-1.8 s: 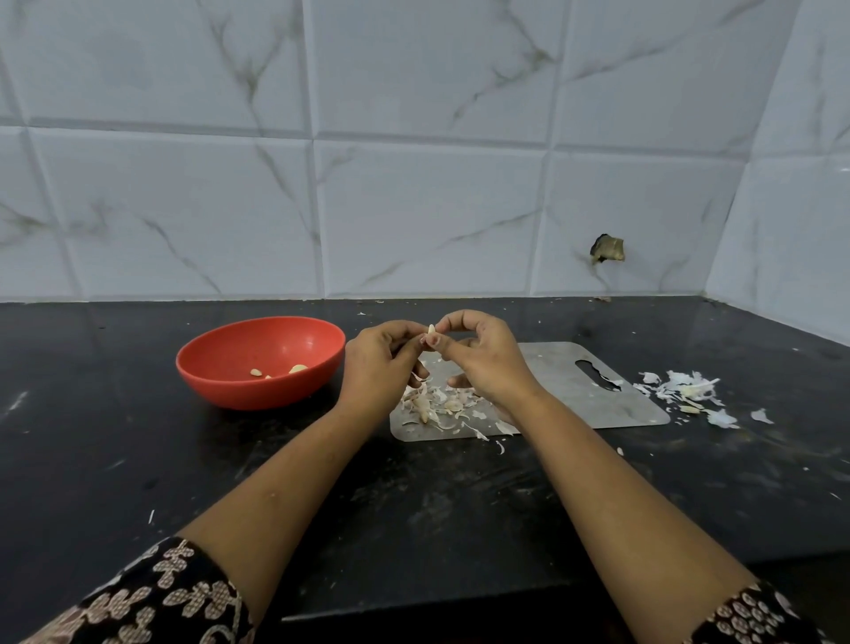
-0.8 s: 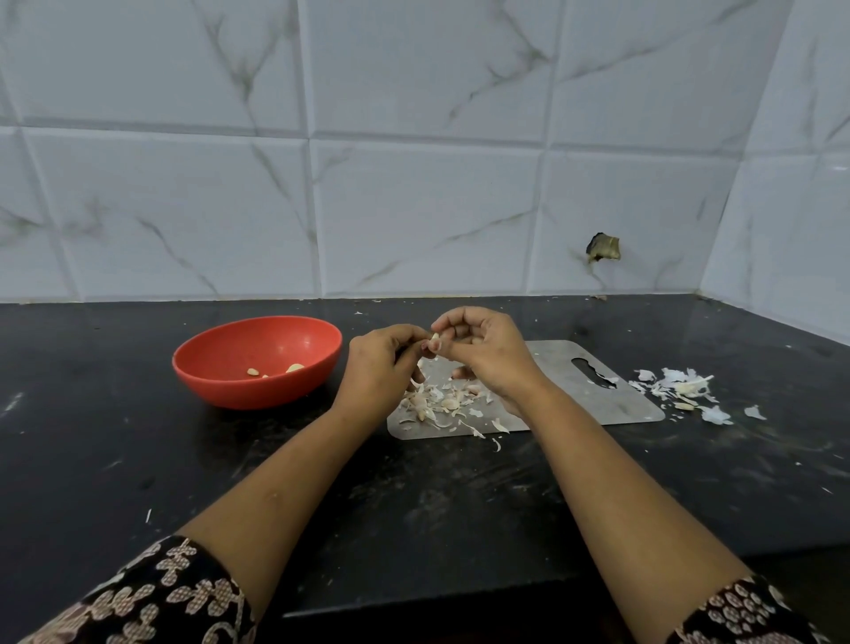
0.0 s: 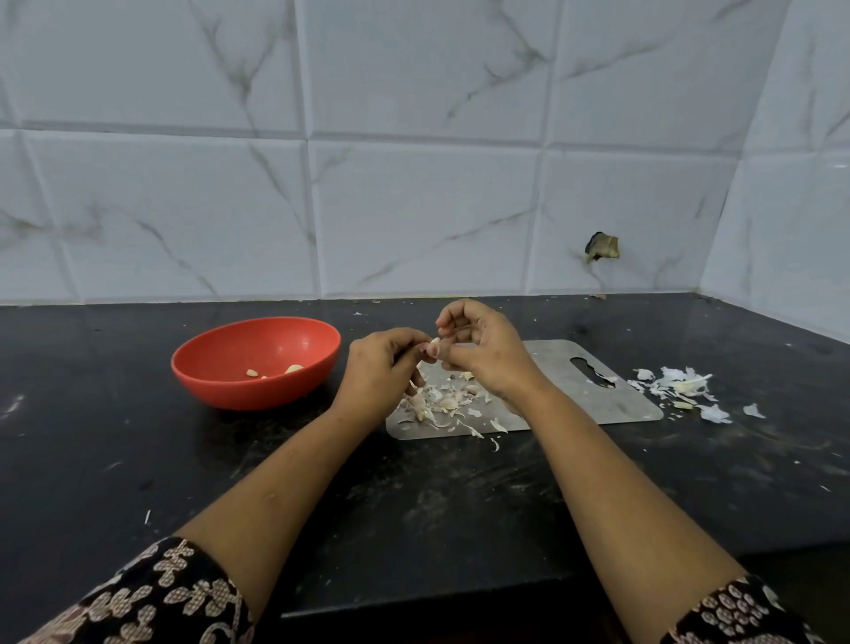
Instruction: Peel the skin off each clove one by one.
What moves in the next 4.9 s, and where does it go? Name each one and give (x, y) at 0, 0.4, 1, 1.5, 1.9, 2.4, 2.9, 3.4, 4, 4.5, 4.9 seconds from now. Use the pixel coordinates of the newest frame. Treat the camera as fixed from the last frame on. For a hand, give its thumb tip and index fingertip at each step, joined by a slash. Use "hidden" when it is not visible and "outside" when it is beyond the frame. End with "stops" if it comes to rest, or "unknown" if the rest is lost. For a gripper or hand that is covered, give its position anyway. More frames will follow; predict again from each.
small garlic clove: (434, 344) (429, 339) (427, 333) (424, 330) (425, 333) (410, 326) (426, 336) (410, 323) hidden hidden hidden
left hand: (424, 345)/(435, 347) (419, 341)/(433, 344) (412, 336)/(427, 336) (410, 334)/(424, 334) (412, 335)/(426, 336) (407, 327)/(415, 330) (417, 335)/(427, 343) (327, 298)/(336, 322) (226, 308)/(229, 313) (332, 323)/(348, 312) (393, 350)/(408, 346)
right hand: (425, 349)/(436, 331) (423, 344)/(441, 335) (419, 333)/(435, 334) (428, 331)/(425, 321) (432, 332)/(431, 331) (429, 340)/(427, 348) (436, 334)/(423, 315) (411, 321)/(414, 317) (300, 329)/(281, 340) (413, 367)/(385, 367) (422, 369)/(406, 374)

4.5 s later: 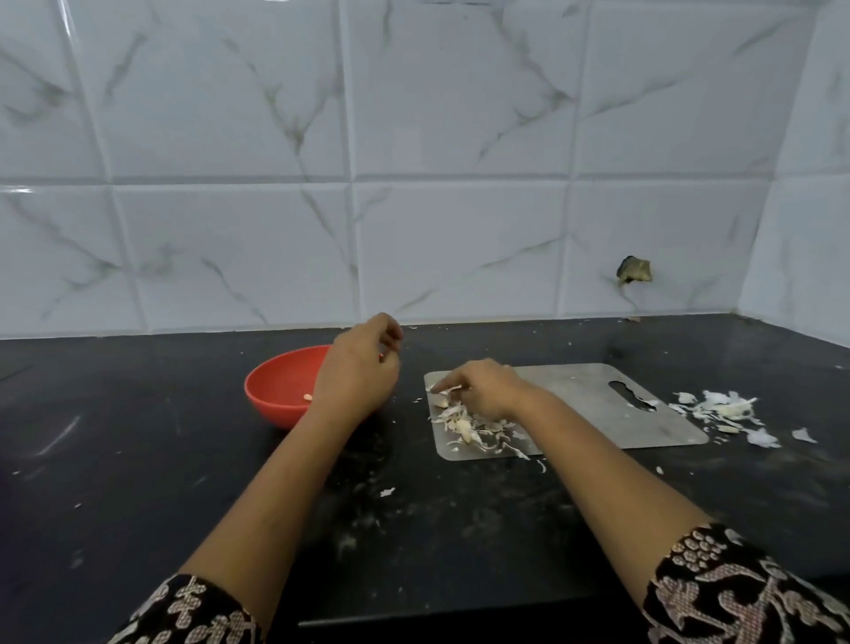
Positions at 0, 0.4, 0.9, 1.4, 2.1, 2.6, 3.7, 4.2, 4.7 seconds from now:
left hand: (385, 351)/(399, 340) (438, 375)/(452, 371) (440, 393)/(450, 384) (464, 365)/(465, 387) (455, 350)/(458, 383) (442, 342)/(449, 375) (428, 377)/(441, 372) (462, 357)/(469, 378) (455, 354)/(460, 381)
right hand: (457, 391)/(429, 391) (465, 393)/(450, 397) (482, 399)/(467, 400) (466, 380)/(460, 377) (456, 373)/(462, 378) (462, 369)/(467, 378) (459, 435)/(442, 436) (467, 364)/(464, 358) (468, 370)/(461, 363)

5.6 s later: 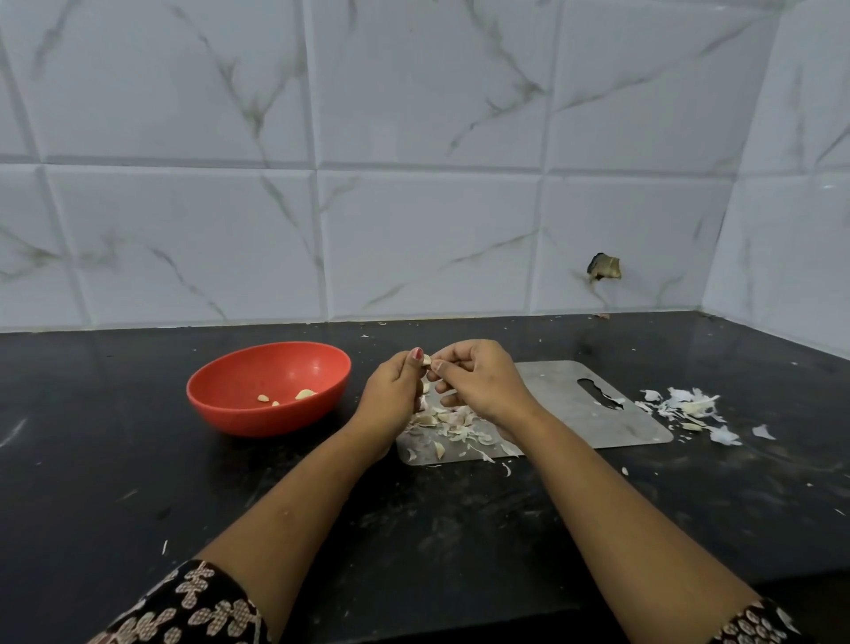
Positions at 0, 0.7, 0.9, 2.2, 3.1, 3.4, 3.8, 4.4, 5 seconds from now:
left hand: (415, 348)/(430, 374) (421, 344)/(424, 357) (413, 350)/(432, 358) (431, 367)/(433, 375) (424, 370)/(437, 374) (420, 368)/(436, 370) (427, 363)/(435, 367) (415, 362)/(424, 368) (411, 359)/(428, 359)
right hand: (436, 363)/(427, 367) (435, 356)/(429, 366) (431, 353)/(427, 364) (468, 371)/(452, 382) (438, 369)/(434, 363) (433, 366)/(433, 360) (436, 365)/(434, 357) (433, 357)/(430, 352) (442, 357)/(435, 343)

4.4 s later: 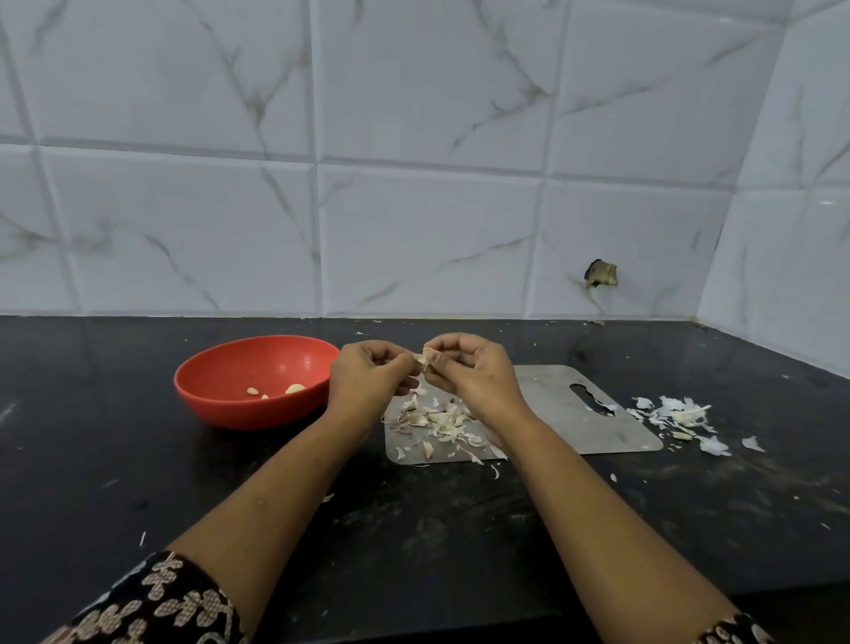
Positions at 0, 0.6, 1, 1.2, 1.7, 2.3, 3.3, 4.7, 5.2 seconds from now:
garlic clove with papery skin: (422, 360) (435, 354) (424, 362) (423, 367) (423, 373) (434, 376) (426, 370) (429, 364) (430, 362)
left hand: (407, 361)/(417, 367) (404, 357)/(421, 359) (416, 352)/(417, 367) (419, 355)/(414, 368) (415, 359)/(406, 383) (430, 368)/(428, 392) (429, 368)/(426, 376) (419, 367)/(428, 390) (425, 364)/(436, 380)
right hand: (426, 356)/(423, 351) (435, 356)/(429, 342) (425, 363)/(419, 365) (422, 364)/(416, 376) (432, 374)/(434, 394) (447, 370)/(440, 382) (450, 388)/(442, 394) (433, 355)/(424, 370) (432, 351)/(427, 364)

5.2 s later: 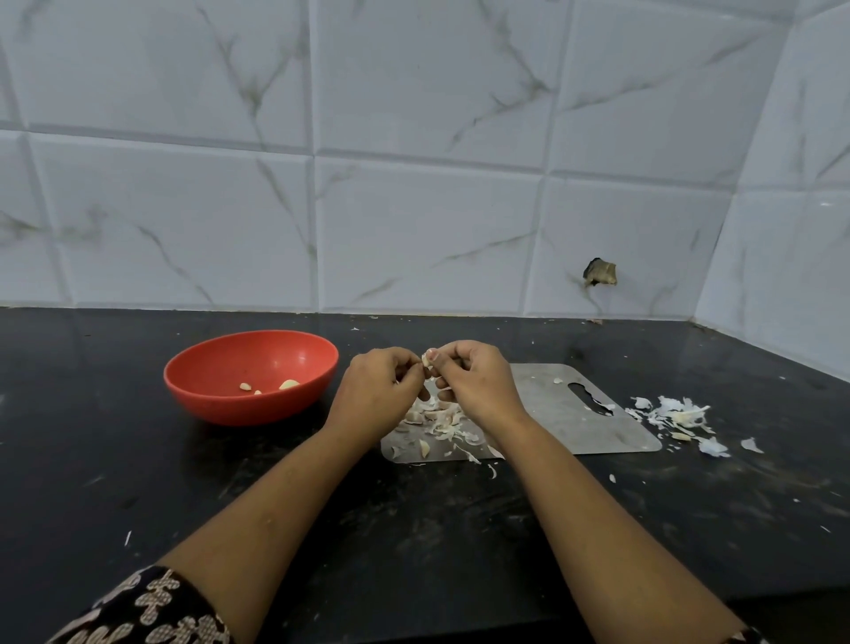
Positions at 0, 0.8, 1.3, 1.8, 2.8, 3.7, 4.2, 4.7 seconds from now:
left hand: (422, 361)/(433, 377) (417, 372)/(428, 391) (413, 371)/(420, 388) (407, 385)/(422, 386) (421, 369)/(424, 381) (419, 364)/(424, 377) (410, 366)/(418, 374) (424, 357)/(426, 351)
right hand: (430, 347)/(424, 361) (426, 356)/(417, 370) (424, 361)/(414, 376) (433, 368)/(427, 371) (421, 361)/(428, 371) (422, 369)/(418, 359) (424, 369)/(416, 361) (421, 358)/(427, 353)

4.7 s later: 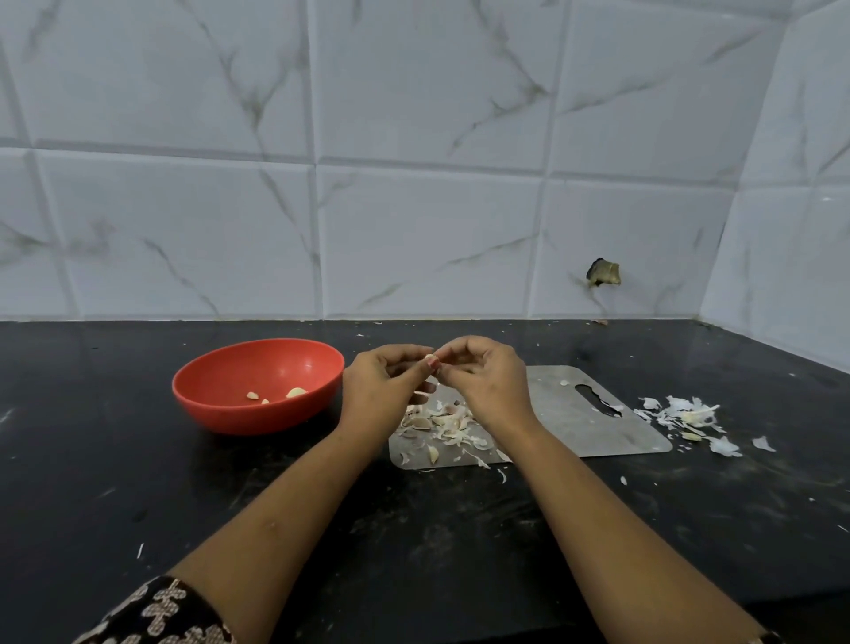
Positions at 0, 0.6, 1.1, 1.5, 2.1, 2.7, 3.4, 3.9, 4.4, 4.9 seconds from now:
left hand: (430, 362)/(433, 356) (424, 363)/(426, 359) (423, 367)/(422, 361) (431, 368)/(432, 357) (430, 371)/(431, 354) (437, 373)/(443, 371) (430, 360)/(427, 391) (427, 356)/(417, 384) (426, 344)/(428, 376) (427, 349)/(426, 371)
right hand: (427, 363)/(433, 358) (436, 363)/(432, 348) (433, 373)/(439, 351) (438, 363)/(458, 345) (434, 364)/(431, 361) (435, 369)/(438, 384) (432, 366)/(427, 382) (425, 372)/(428, 387) (433, 356)/(427, 375) (434, 350)/(425, 366)

